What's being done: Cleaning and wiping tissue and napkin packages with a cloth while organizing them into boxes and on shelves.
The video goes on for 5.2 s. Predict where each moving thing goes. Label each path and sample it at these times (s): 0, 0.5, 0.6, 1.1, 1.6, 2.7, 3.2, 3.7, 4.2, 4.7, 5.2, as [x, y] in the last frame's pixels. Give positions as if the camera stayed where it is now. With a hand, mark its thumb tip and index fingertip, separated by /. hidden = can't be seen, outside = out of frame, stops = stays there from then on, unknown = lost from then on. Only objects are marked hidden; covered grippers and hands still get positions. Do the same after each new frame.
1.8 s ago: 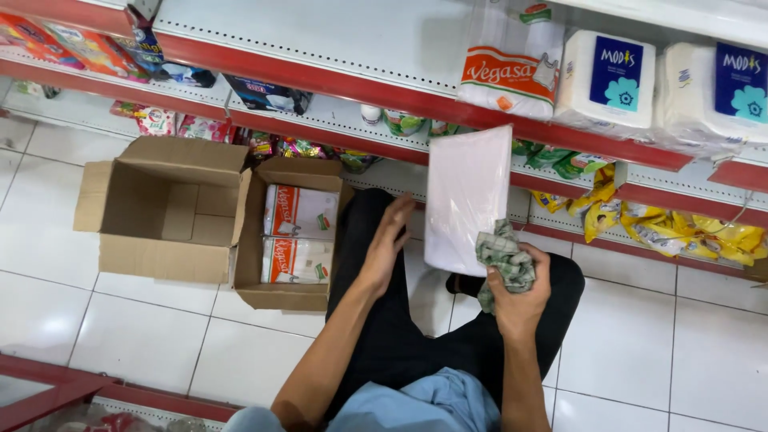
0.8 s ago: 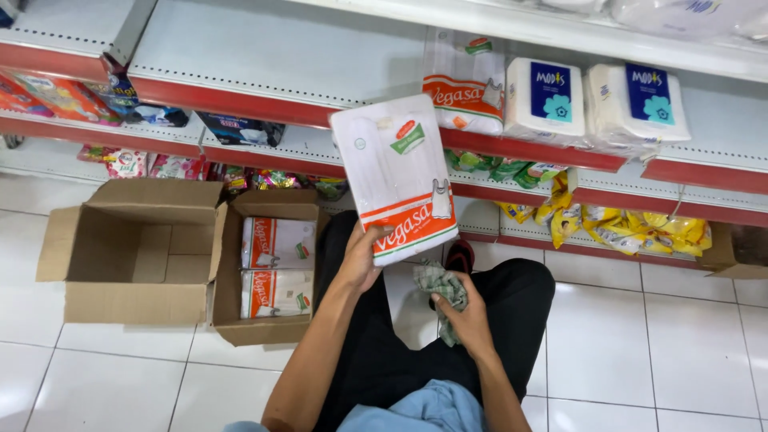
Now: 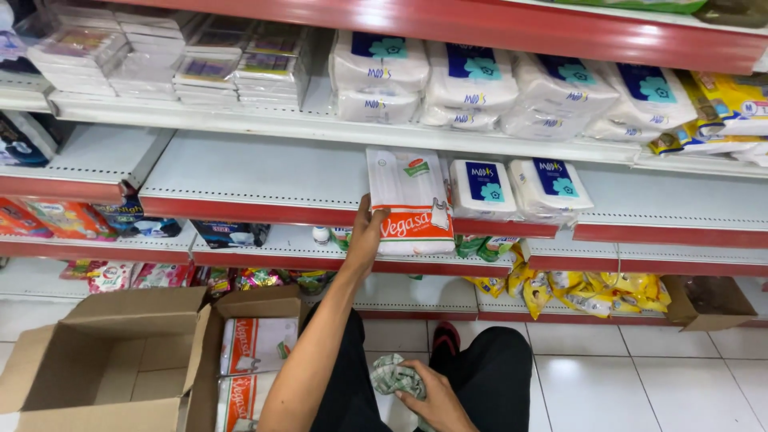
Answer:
green checked cloth: [395, 377] [396, 377] [396, 377] [397, 376] [395, 378] [394, 377] [395, 377] [390, 377] [383, 386] stops
white and orange Vegasa package: [409, 200] [416, 187] [417, 186] [422, 178] [422, 181] [421, 179] [422, 179] [420, 179] [414, 184] stops
left hand: [387, 209]/[370, 192] [393, 186]/[393, 178] [394, 182]/[394, 175] [399, 159]/[400, 157] [393, 166]/[387, 164] [414, 221]/[383, 157] [413, 217]/[384, 161] [409, 218]/[384, 165] [294, 329]/[274, 319] [244, 367]/[217, 361] [260, 356]/[237, 354]
right hand: [396, 392]/[401, 367] [399, 393]/[400, 369] [398, 393]/[400, 369] [398, 391]/[401, 367] [398, 393]/[401, 369] [394, 392]/[398, 370] [395, 393]/[398, 370] [390, 393]/[394, 366] [381, 396]/[384, 373] [378, 399]/[379, 376] [373, 398]/[376, 375]

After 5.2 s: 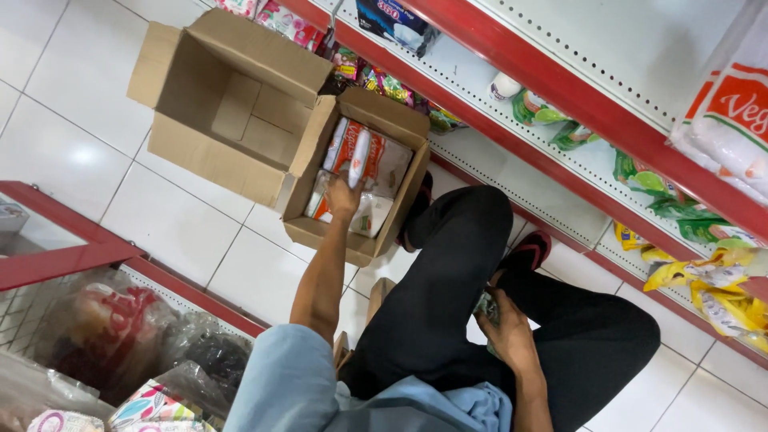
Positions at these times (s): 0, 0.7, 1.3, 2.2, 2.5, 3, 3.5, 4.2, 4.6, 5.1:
green checked cloth: [486, 307] [520, 312] [609, 362] [673, 294] [719, 259] [604, 227] [529, 299] [481, 314] [567, 292] [607, 283]
white and orange Vegasa package: [373, 162] [451, 226] [652, 310] [630, 288] [599, 288] [572, 275] [597, 269] [564, 255] [588, 285] [555, 310]
left hand: [364, 182]/[343, 167] [389, 251]/[379, 218] [547, 355]/[558, 299] [571, 215]/[614, 257] [558, 219]/[596, 244] [540, 228]/[567, 222] [543, 227]/[582, 230] [517, 209]/[568, 231] [541, 218]/[595, 240] [504, 244]/[537, 256]
right hand: [478, 312]/[488, 288] [520, 312]/[539, 281] [653, 332]/[637, 302] [709, 306]/[706, 288] [708, 286]/[763, 255] [551, 269]/[580, 230] [557, 341]/[565, 308] [488, 328]/[500, 297] [564, 309]/[592, 280] [612, 298]/[649, 279]

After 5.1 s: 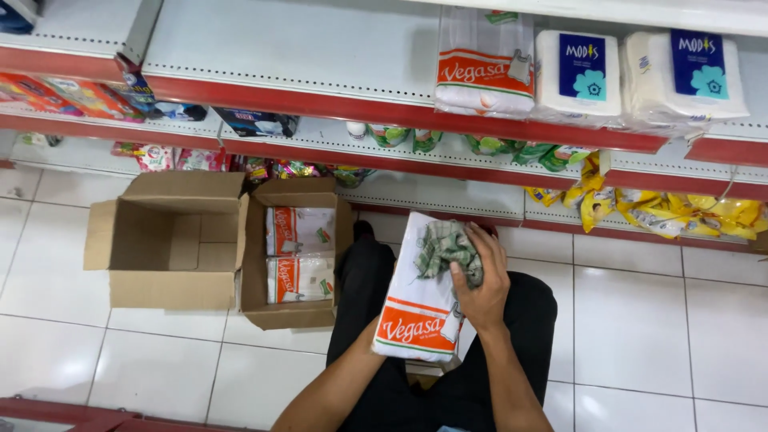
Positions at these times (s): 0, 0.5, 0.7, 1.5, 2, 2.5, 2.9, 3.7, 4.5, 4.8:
green checked cloth: [446, 250] [398, 306] [403, 328] [434, 255] [438, 252] [446, 246] [433, 254] [382, 325] [473, 238] [454, 269]
white and orange Vegasa package: [427, 287] [421, 269] [422, 272] [434, 295] [425, 294] [424, 290] [428, 290] [404, 259] [419, 267] [390, 247]
left hand: [398, 256]/[432, 254] [411, 262]/[436, 260] [415, 265]/[440, 264] [430, 251]/[455, 248] [429, 251]/[455, 250] [432, 258]/[456, 257] [432, 258]/[450, 255] [391, 247]/[426, 246] [376, 227]/[404, 223] [377, 214]/[401, 208]
right hand: [454, 259]/[472, 234] [410, 318]/[407, 288] [412, 341]/[402, 313] [443, 260]/[452, 229] [449, 256]/[458, 230] [445, 258]/[456, 231] [443, 264]/[449, 237] [393, 338]/[379, 313] [462, 251]/[481, 225] [463, 262]/[457, 249]

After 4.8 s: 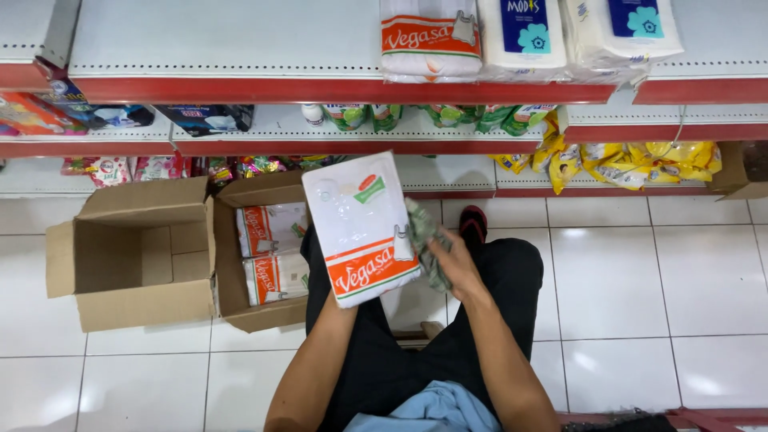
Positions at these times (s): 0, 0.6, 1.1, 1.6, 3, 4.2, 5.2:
green checked cloth: [427, 242] [432, 234] [375, 250] [362, 281] [445, 210] [388, 252] [399, 233]
white and orange Vegasa package: [361, 229] [403, 187] [404, 218] [397, 217] [426, 256] [392, 219] [369, 209]
left hand: [343, 198]/[368, 189] [377, 201]/[366, 173] [372, 207]/[409, 213] [389, 220]/[424, 227] [413, 230]/[440, 245] [364, 211]/[401, 216] [338, 209]/[378, 200]
right hand: [434, 234]/[428, 223] [430, 245]/[439, 225] [380, 276]/[377, 238] [375, 299]/[360, 267] [441, 219]/[458, 195] [389, 261]/[392, 233] [391, 248]/[402, 224]

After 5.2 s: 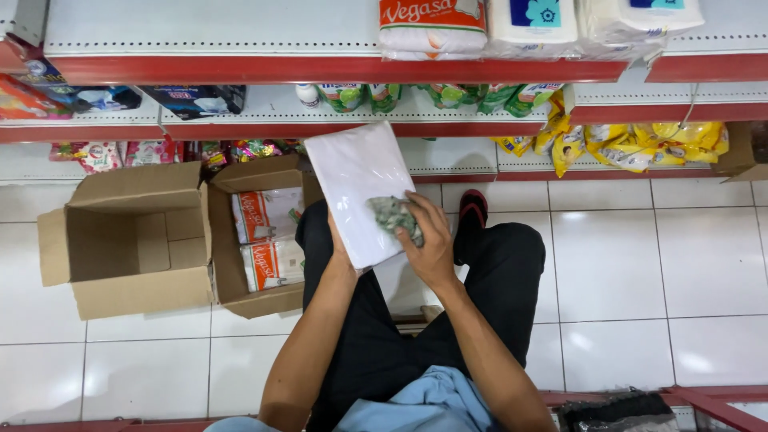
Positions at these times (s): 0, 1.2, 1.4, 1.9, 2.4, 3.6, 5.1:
green checked cloth: [396, 217] [428, 222] [410, 228] [520, 240] [517, 242] [496, 254] [492, 251]
white and orange Vegasa package: [365, 193] [400, 177] [398, 174] [384, 143] [421, 24] [444, 11] [445, 3]
left hand: [333, 193]/[374, 184] [412, 214]/[402, 190] [388, 205]/[412, 200] [358, 174]/[381, 170] [370, 24]/outside [402, 2]/outside outside
right hand: [388, 233]/[398, 208] [420, 233]/[431, 212] [405, 246]/[416, 216] [520, 233]/[522, 217] [522, 233]/[519, 222] [493, 247]/[490, 235] [488, 245]/[488, 233]

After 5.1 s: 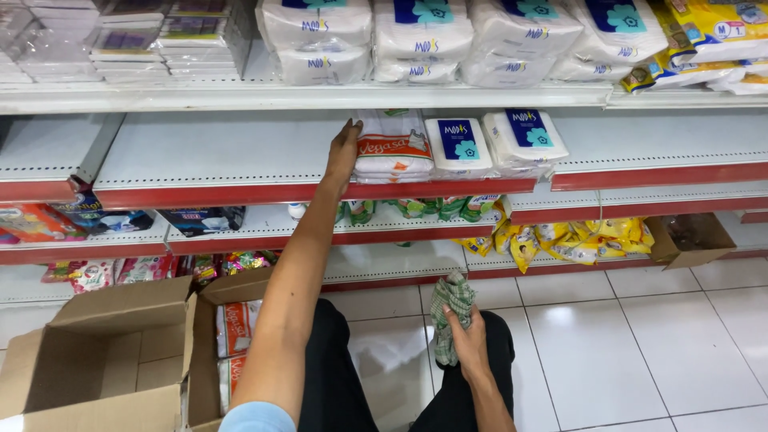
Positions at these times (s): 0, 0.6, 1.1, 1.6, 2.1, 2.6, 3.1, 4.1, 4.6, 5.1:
green checked cloth: [451, 314] [450, 317] [440, 314] [412, 321] [406, 321] [402, 321] [404, 317] [437, 352] [438, 341] [451, 303]
white and orange Vegasa package: [238, 328] [238, 328] [238, 328] [238, 328] [238, 328] [245, 319] [245, 272] [376, 342] [377, 337] [377, 330]
left hand: [359, 125]/[352, 121] [353, 129]/[351, 123] [256, 285]/[259, 277] [236, 365]/[213, 367] [238, 339]/[206, 345] [250, 336]/[237, 332] [253, 324]/[224, 308] [367, 312]/[377, 292] [342, 310]/[374, 300] [336, 297]/[376, 285]
right hand: [446, 308]/[447, 301] [444, 311]/[448, 301] [433, 310]/[439, 301] [406, 317]/[412, 305] [399, 317]/[406, 309] [395, 317]/[401, 308] [402, 310]/[400, 302] [417, 359]/[417, 334] [417, 345]/[418, 323] [456, 299]/[462, 285]

